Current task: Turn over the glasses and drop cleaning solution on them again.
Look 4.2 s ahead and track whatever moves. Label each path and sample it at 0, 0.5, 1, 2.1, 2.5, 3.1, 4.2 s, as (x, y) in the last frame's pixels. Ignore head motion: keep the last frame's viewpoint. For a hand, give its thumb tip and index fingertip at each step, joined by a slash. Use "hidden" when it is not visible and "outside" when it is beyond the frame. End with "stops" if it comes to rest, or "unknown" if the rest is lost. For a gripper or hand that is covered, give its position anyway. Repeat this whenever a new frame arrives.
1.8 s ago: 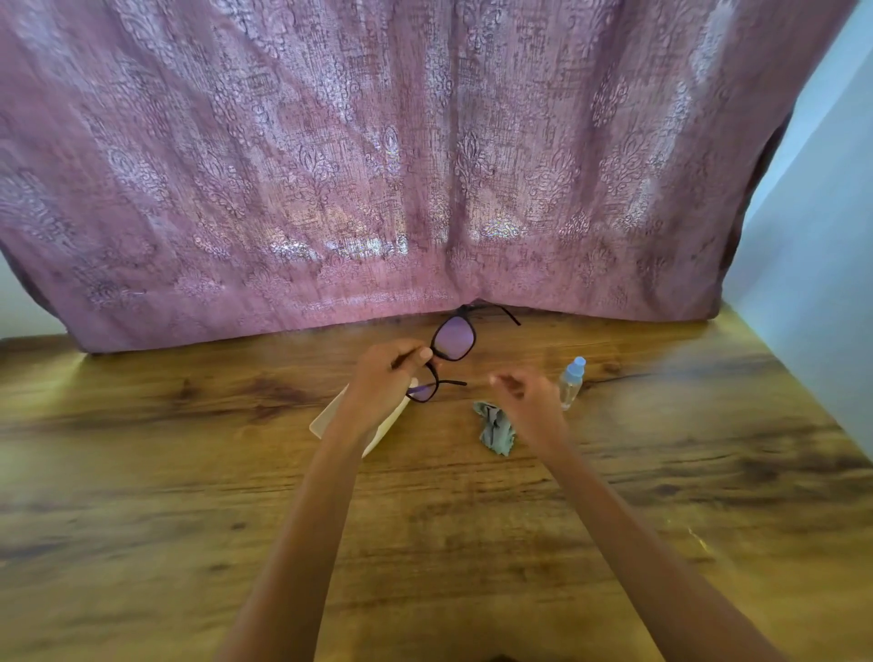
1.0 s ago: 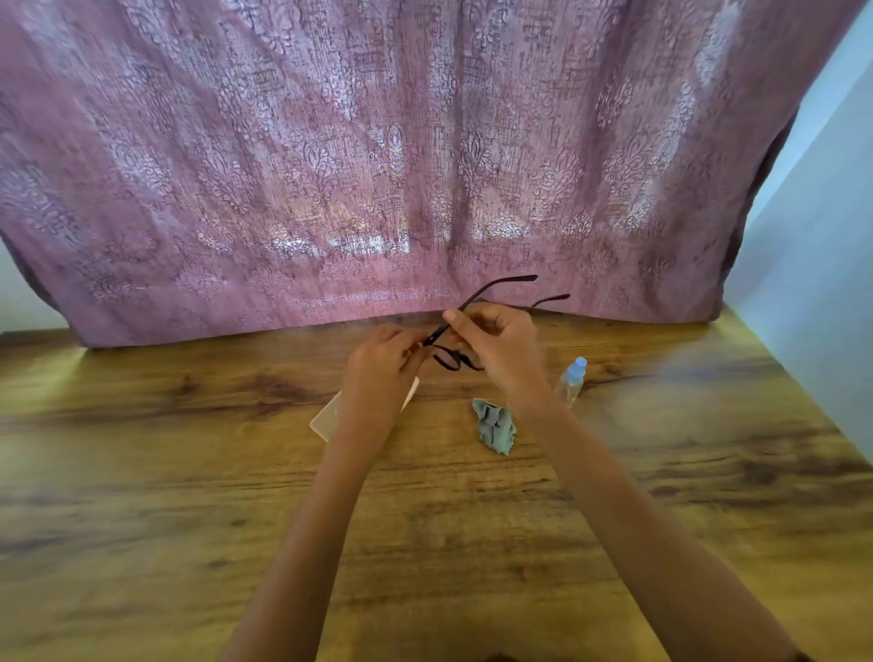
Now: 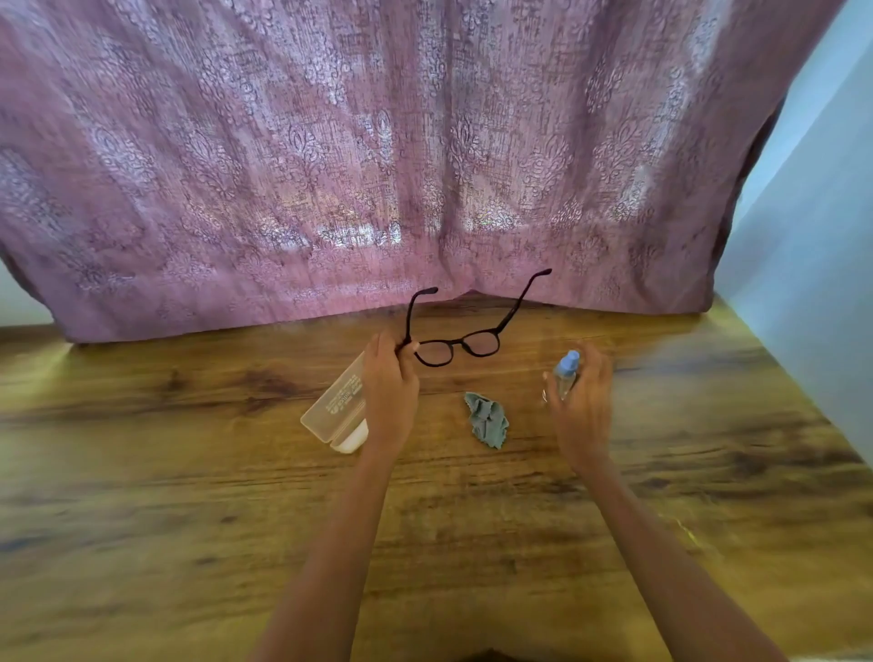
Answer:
small clear spray bottle with blue top: (563, 377) (545, 372) (450, 354) (499, 344) (496, 350) (503, 354) (560, 385)
left hand: (408, 342)/(407, 348) (404, 342)/(410, 345) (404, 342)/(413, 337) (400, 342)/(412, 331) (399, 341)/(412, 330) (401, 339)/(412, 331) (398, 346)/(406, 338)
right hand: (549, 372)/(580, 346) (530, 374)/(551, 340) (428, 367)/(439, 321) (480, 354)/(483, 314) (472, 363)/(480, 321) (483, 366)/(487, 321) (542, 391)/(559, 383)

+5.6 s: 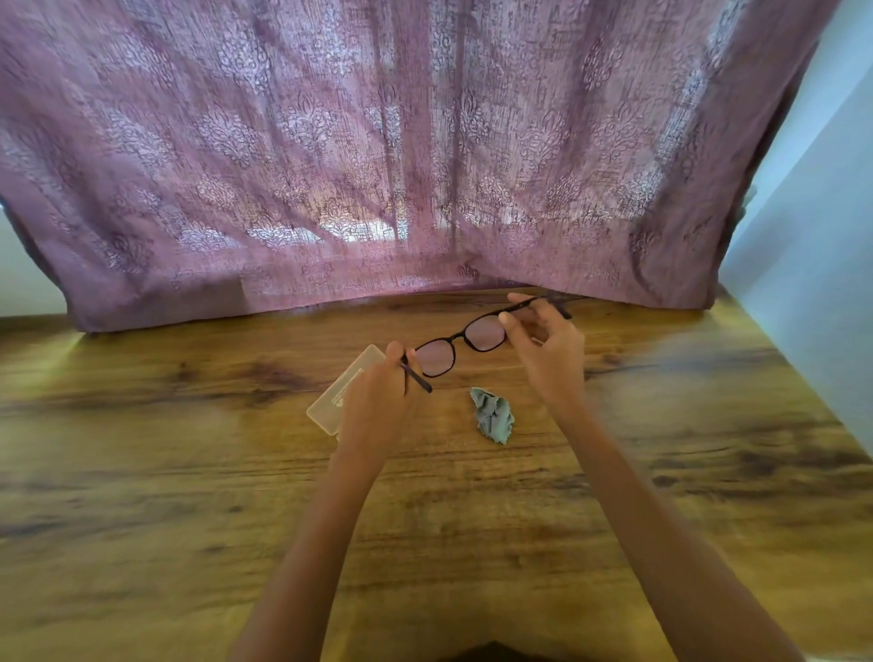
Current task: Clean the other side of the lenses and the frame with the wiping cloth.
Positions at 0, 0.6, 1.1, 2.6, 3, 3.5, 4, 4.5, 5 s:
black-framed glasses: (458, 337) (446, 337) (461, 328) (471, 325) (470, 322) (461, 314) (468, 316) (461, 316) (461, 312)
grey-green wiping cloth: (492, 415) (480, 430) (457, 368) (467, 382) (468, 383) (468, 401) (449, 341) (451, 345) (455, 378)
left hand: (408, 356)/(404, 365) (397, 360)/(398, 371) (412, 356)/(415, 372) (413, 345)/(425, 380) (435, 348)/(432, 379) (431, 343)/(430, 371) (430, 337)/(433, 364) stops
right hand: (507, 315)/(509, 302) (483, 411)/(484, 411) (460, 355)/(457, 338) (472, 347)/(466, 333) (469, 347)/(466, 333) (466, 355)/(461, 338) (461, 350)/(456, 330) (471, 361)/(461, 335) (461, 364)/(456, 342)

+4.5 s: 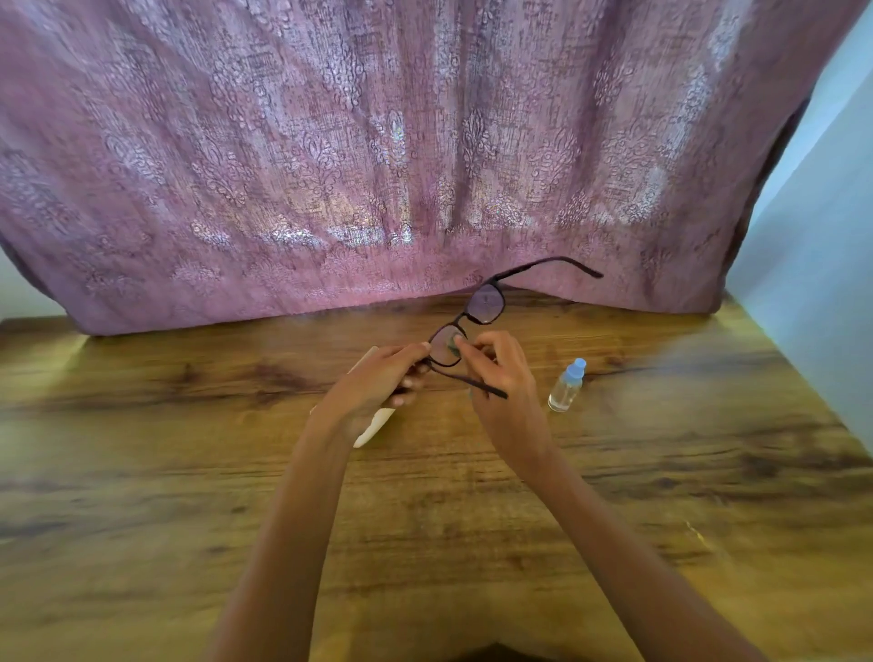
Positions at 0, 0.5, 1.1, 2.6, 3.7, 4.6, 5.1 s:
grey-green wiping cloth: (454, 347) (458, 380) (463, 421) (473, 417) hidden (473, 419) (469, 413)

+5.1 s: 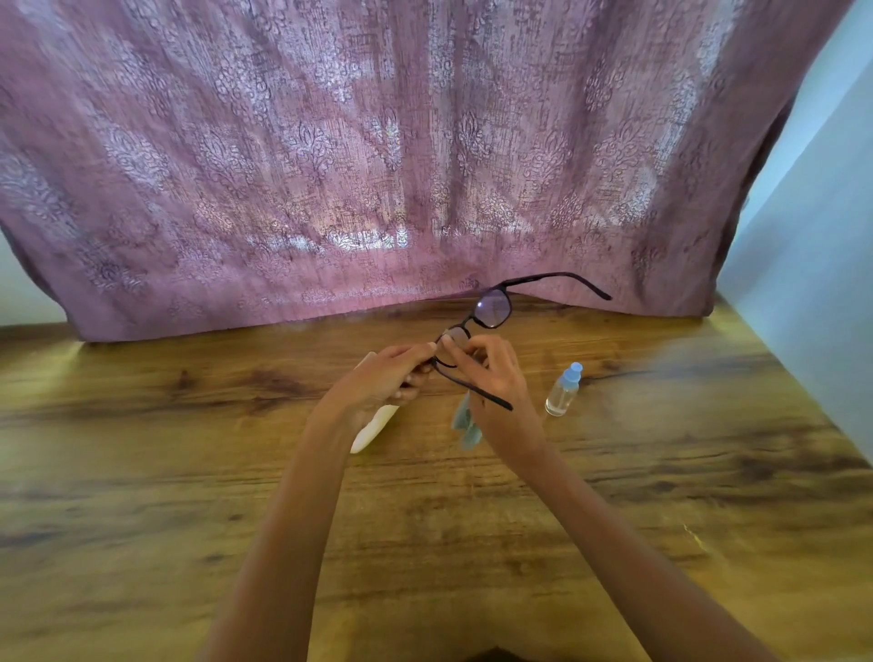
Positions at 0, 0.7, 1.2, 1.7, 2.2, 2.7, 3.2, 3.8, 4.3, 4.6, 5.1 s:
black-framed glasses: (471, 319) (463, 332) (465, 345) (456, 360) (455, 364) (453, 367) stops
grey-green wiping cloth: (467, 418) (513, 353) (510, 366) (500, 374) (500, 377) (479, 370) (463, 374) (469, 368) (479, 371) (469, 374) (469, 375)
left hand: (437, 343)/(426, 369) (427, 356)/(421, 381) (433, 364)/(430, 399) (457, 355)/(456, 360) (461, 361)/(456, 366) (453, 365)/(453, 368) (450, 369)/(449, 376) (452, 363)/(451, 370) (450, 361)/(448, 368) stops
right hand: (470, 366)/(453, 334) (523, 328)/(518, 324) (500, 334)/(506, 326) (491, 343)/(498, 341) (491, 340)/(495, 339) (490, 348)/(492, 338) (474, 367)/(469, 358) (481, 354)/(473, 344) (491, 359)/(479, 352) (469, 379)/(462, 362) (477, 375)/(466, 359)

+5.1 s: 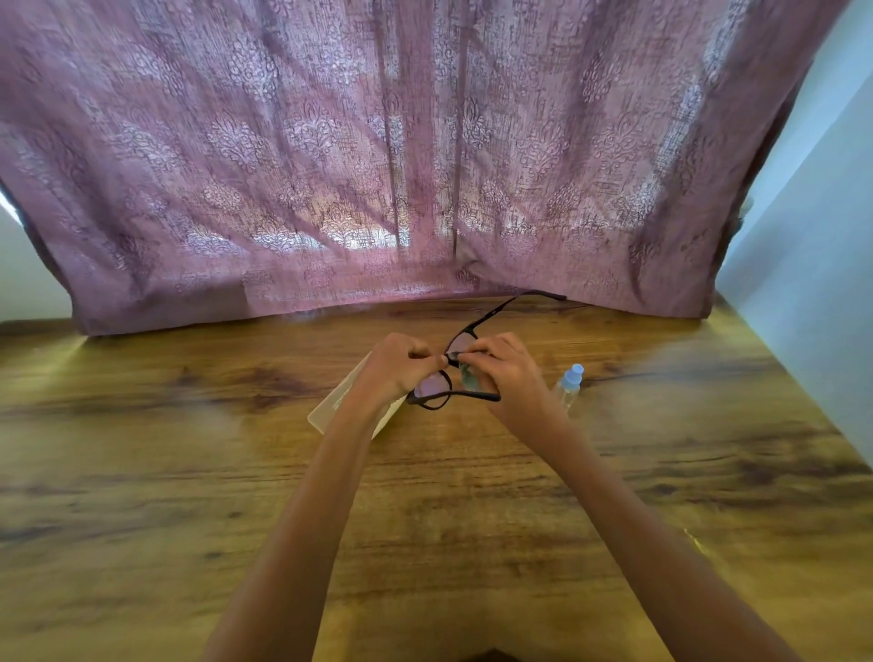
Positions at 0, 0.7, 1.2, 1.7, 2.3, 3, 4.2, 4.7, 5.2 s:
grey-green wiping cloth: (469, 375) (470, 359) (474, 362) (471, 376) (460, 365) (477, 349) (475, 367) (447, 426) (465, 370)
right hand: (478, 375)/(466, 358) (481, 356)/(471, 337) (485, 356)/(475, 336) (482, 378)/(468, 360) (472, 371)/(458, 351) (485, 361)/(472, 343) (488, 365)/(473, 346) (451, 413)/(438, 390) (472, 360)/(467, 353)

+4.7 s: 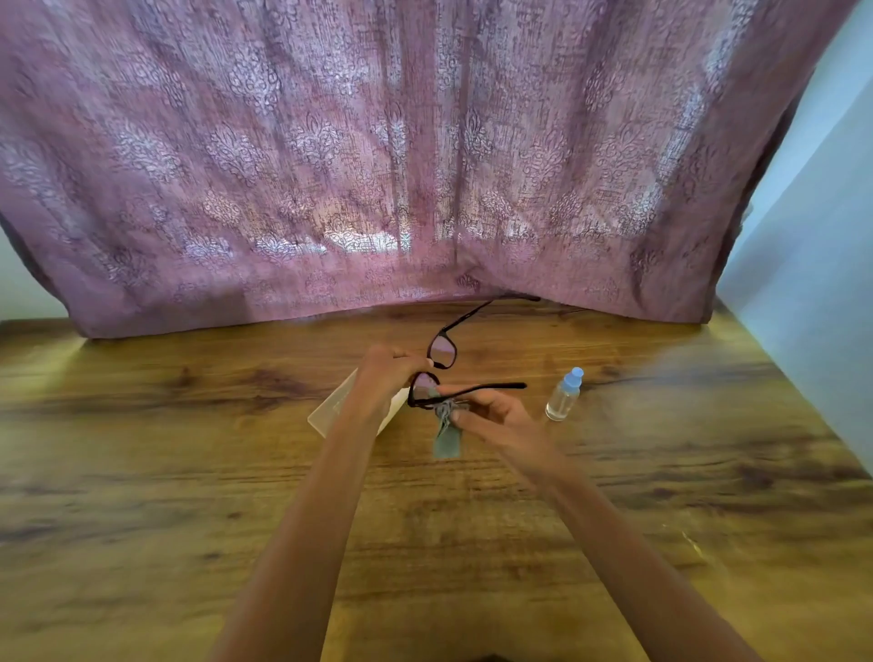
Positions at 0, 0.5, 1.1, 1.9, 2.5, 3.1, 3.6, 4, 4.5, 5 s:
black-framed glasses: (434, 367) (443, 359) (433, 368) (420, 364) (412, 372) (444, 363) (465, 354) (437, 351) (442, 357) (427, 317)
grey-green wiping cloth: (447, 429) (466, 373) (467, 364) (497, 360) (466, 369) (468, 351) (488, 331) (475, 359) (455, 361) (435, 387)
left hand: (434, 368)/(432, 370) (439, 349)/(451, 353) (451, 359)/(446, 365) (427, 353)/(429, 360) (427, 315)/(432, 326) (436, 338)/(445, 363) (447, 384)/(457, 382) (455, 352)/(459, 349) (458, 336)/(459, 338) (433, 282)/(434, 286)
right hand: (451, 416)/(439, 393) (473, 363)/(468, 356) (471, 359)/(460, 339) (520, 359)/(499, 347) (469, 364)/(471, 346) (473, 347)/(468, 342) (495, 328)/(491, 330) (488, 354)/(475, 350) (455, 359)/(450, 352) (431, 391)/(446, 377)

